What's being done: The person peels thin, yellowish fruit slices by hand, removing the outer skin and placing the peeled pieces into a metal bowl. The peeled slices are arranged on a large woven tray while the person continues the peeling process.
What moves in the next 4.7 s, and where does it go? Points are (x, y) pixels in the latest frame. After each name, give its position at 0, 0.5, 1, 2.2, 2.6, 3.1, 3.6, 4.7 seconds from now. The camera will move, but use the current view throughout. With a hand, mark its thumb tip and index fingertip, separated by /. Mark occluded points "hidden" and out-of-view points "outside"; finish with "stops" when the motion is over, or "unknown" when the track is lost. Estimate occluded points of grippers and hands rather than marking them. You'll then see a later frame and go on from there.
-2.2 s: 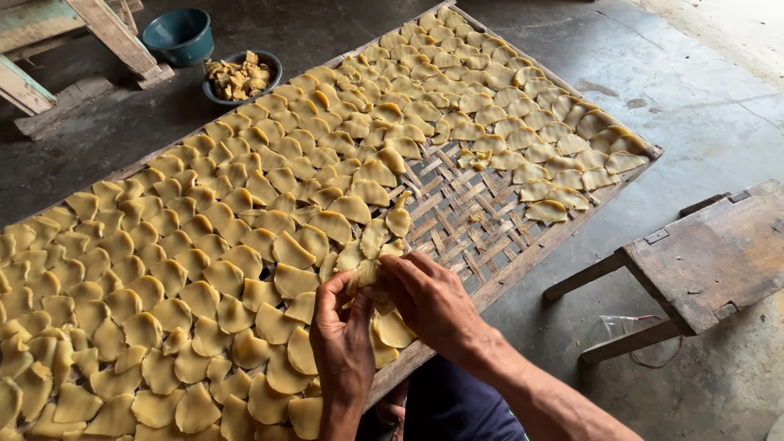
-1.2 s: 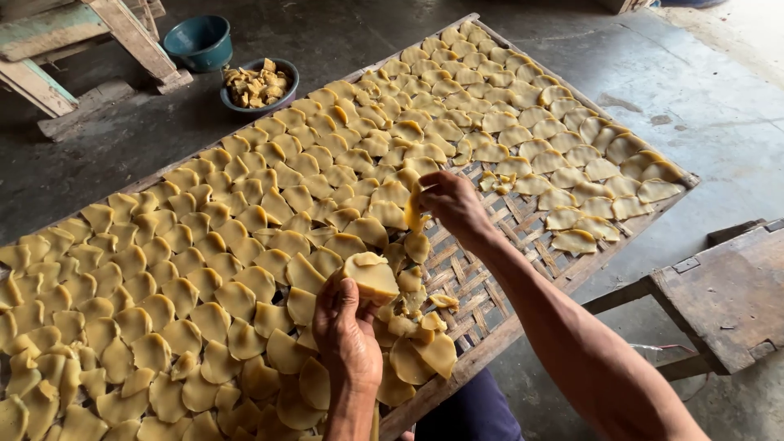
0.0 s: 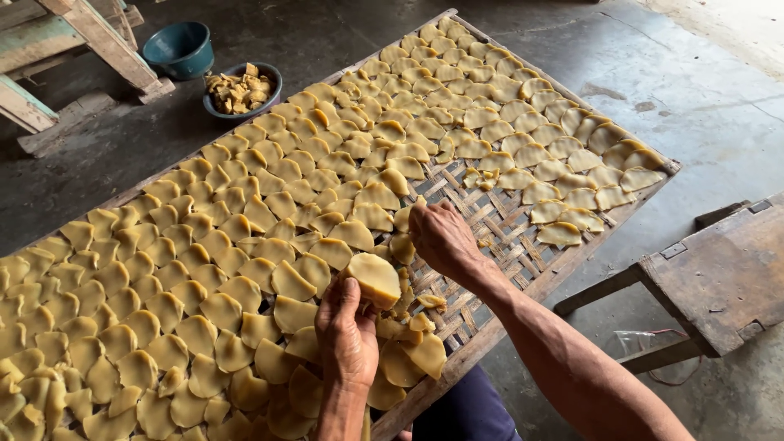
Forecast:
stack of yellow slices: (374, 279) (394, 274) (398, 283) (386, 284) (363, 280) (389, 287) (390, 291) (382, 290)
thin yellow slice: hidden hidden hidden (448, 273) (437, 245) (431, 242) (423, 262) hidden
left hand: (348, 283)/(351, 273) (396, 283)/(389, 267) (398, 295)/(389, 274) (361, 301)/(357, 281) (336, 293)/(337, 276) (367, 284)/(363, 271) (365, 284)/(365, 274) (358, 295)/(359, 285)
right hand: (418, 230)/(413, 221) (403, 283)/(406, 263) (410, 287)/(408, 271) (484, 268)/(471, 263) (452, 233)/(441, 225) (434, 243)/(434, 219) (441, 252)/(427, 242) (461, 252)/(450, 247)

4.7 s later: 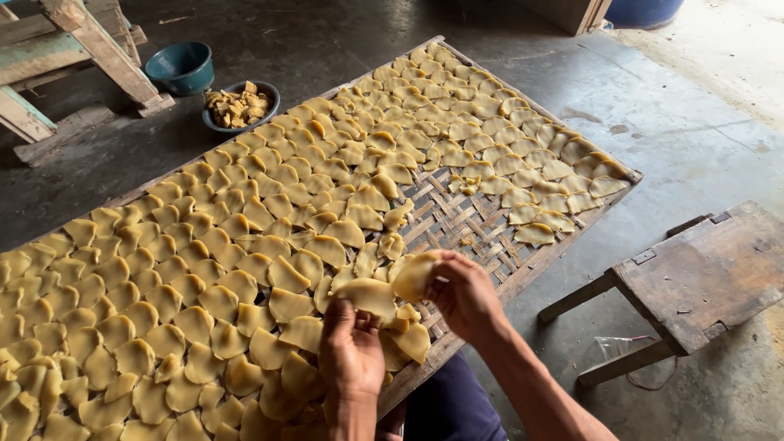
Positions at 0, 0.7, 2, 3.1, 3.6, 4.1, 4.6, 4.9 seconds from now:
stack of yellow slices: (366, 298) (376, 289) (398, 258) (371, 304) (398, 307) (397, 303) (396, 303) (391, 310)
thin yellow slice: (414, 276) (412, 239) stops
left hand: (343, 302)/(343, 293) (354, 291)/(351, 275) (402, 264)/(398, 253) (347, 313)/(345, 293) (391, 318)/(393, 300) (395, 317)/(387, 296) (392, 320)/(389, 302) (372, 319)/(369, 303)
right hand: (439, 259)/(429, 254) (413, 235)/(417, 209) (420, 261)/(413, 246) (437, 290)/(424, 273) (399, 325)/(404, 301) (409, 319)/(402, 295) (414, 315)/(407, 294) (455, 292)/(446, 285)

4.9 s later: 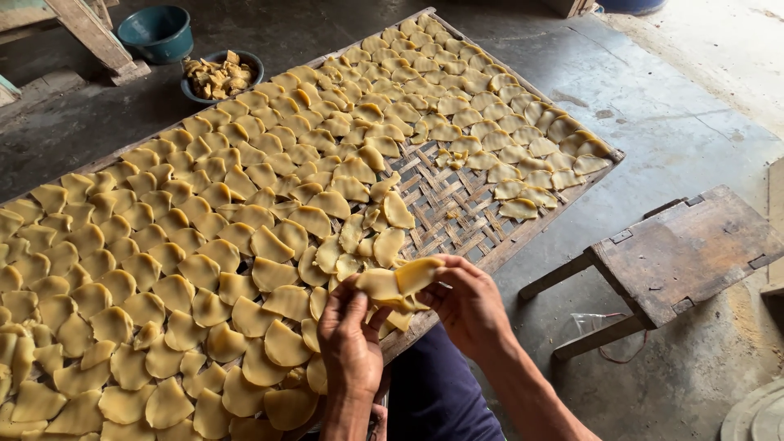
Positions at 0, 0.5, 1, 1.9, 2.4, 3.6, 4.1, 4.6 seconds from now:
stack of yellow slices: (379, 287) (361, 277) (384, 262) (367, 274) (400, 278) (405, 272) (387, 268) (387, 272)
thin yellow slice: (419, 273) (409, 249) (409, 246) stops
left hand: (359, 295)/(356, 279) (335, 283)/(333, 266) (379, 274)/(383, 256) (343, 274)/(343, 260) (391, 279)/(382, 261) (414, 283)/(399, 264) (362, 274)/(366, 267) (365, 274)/(365, 265)
right hand: (443, 269)/(433, 262) (416, 238)/(406, 226) (392, 278)/(395, 256) (456, 260)/(446, 252) (416, 276)/(418, 265) (422, 276)/(415, 265) (481, 242)/(470, 236) (457, 250)/(444, 240)

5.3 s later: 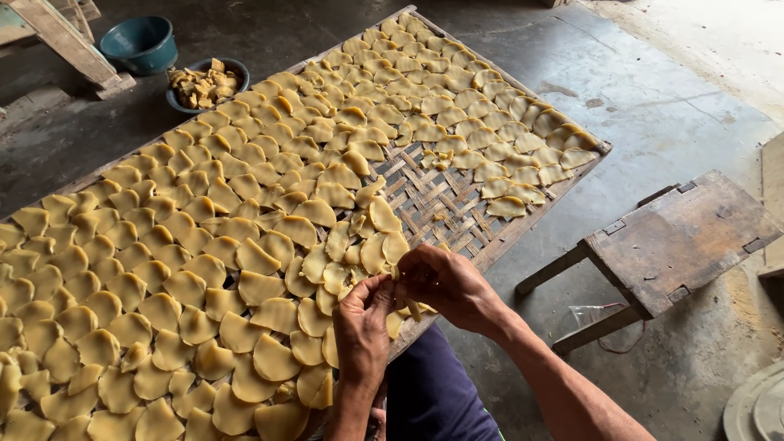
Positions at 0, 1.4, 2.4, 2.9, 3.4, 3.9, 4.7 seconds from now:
stack of yellow slices: (399, 284) (387, 271) (361, 277) (383, 273) (382, 265) (379, 260) (354, 245)
thin yellow slice: hidden (412, 264) (417, 249) hidden hidden hidden (421, 262)
thin yellow slice: hidden hidden hidden hidden hidden (404, 257) (403, 208)
left hand: (389, 285)/(397, 276) (384, 284)/(387, 277) (336, 281)/(340, 274) (361, 276)/(367, 268) (376, 269)/(388, 265) (362, 267)/(377, 250) (316, 243)/(339, 236)
right hand: (402, 284)/(401, 273) (402, 272)/(415, 267) (421, 242)/(412, 228) (397, 258)/(393, 245) (388, 265)/(384, 257) (417, 243)/(412, 241) (406, 199)/(399, 191)

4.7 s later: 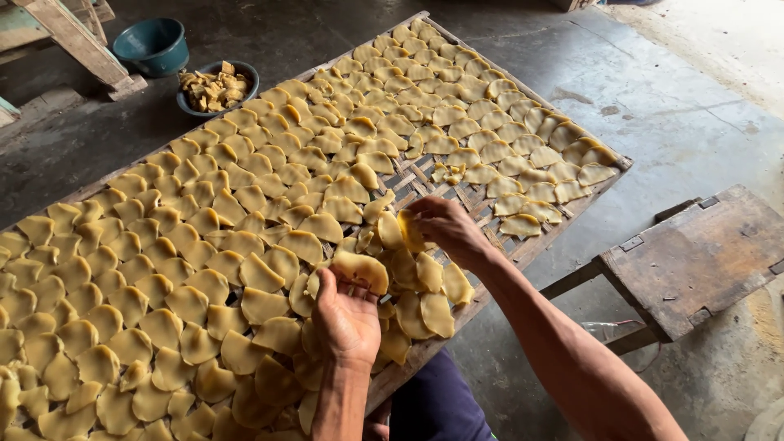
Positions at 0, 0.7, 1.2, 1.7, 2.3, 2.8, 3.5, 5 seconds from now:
stack of yellow slices: (360, 271) (400, 216) (395, 221) (368, 234) stops
thin yellow slice: (410, 230) (413, 252) stops
left hand: (320, 270)/(344, 262) (338, 224)/(364, 222) (324, 258)/(341, 251) (333, 293)/(354, 285) (329, 438)/(349, 415) outside outside outside
right hand: (414, 222)/(406, 213) (401, 199)/(396, 201) (400, 211)/(395, 206) (395, 229)/(392, 217) (350, 379)/(343, 369) outside outside outside

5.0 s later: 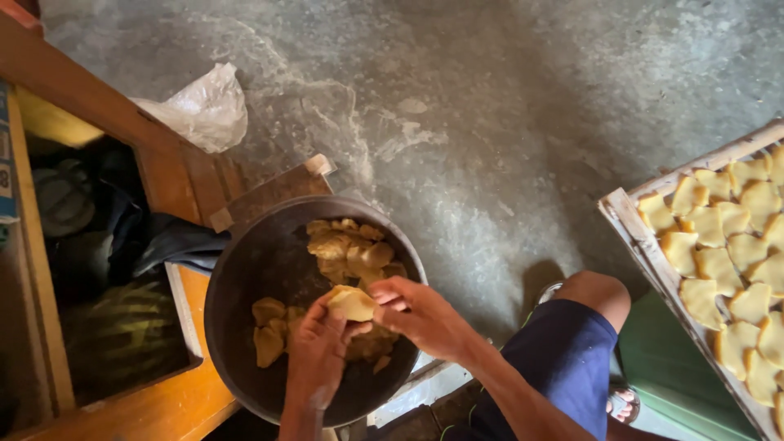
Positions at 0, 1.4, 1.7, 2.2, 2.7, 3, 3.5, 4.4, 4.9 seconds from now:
stack of yellow slices: (352, 304) outside outside outside outside outside outside outside outside
left hand: (341, 307)/(350, 291) outside outside outside outside outside outside outside outside
right hand: (380, 311)/(372, 293) outside outside outside outside outside outside outside outside

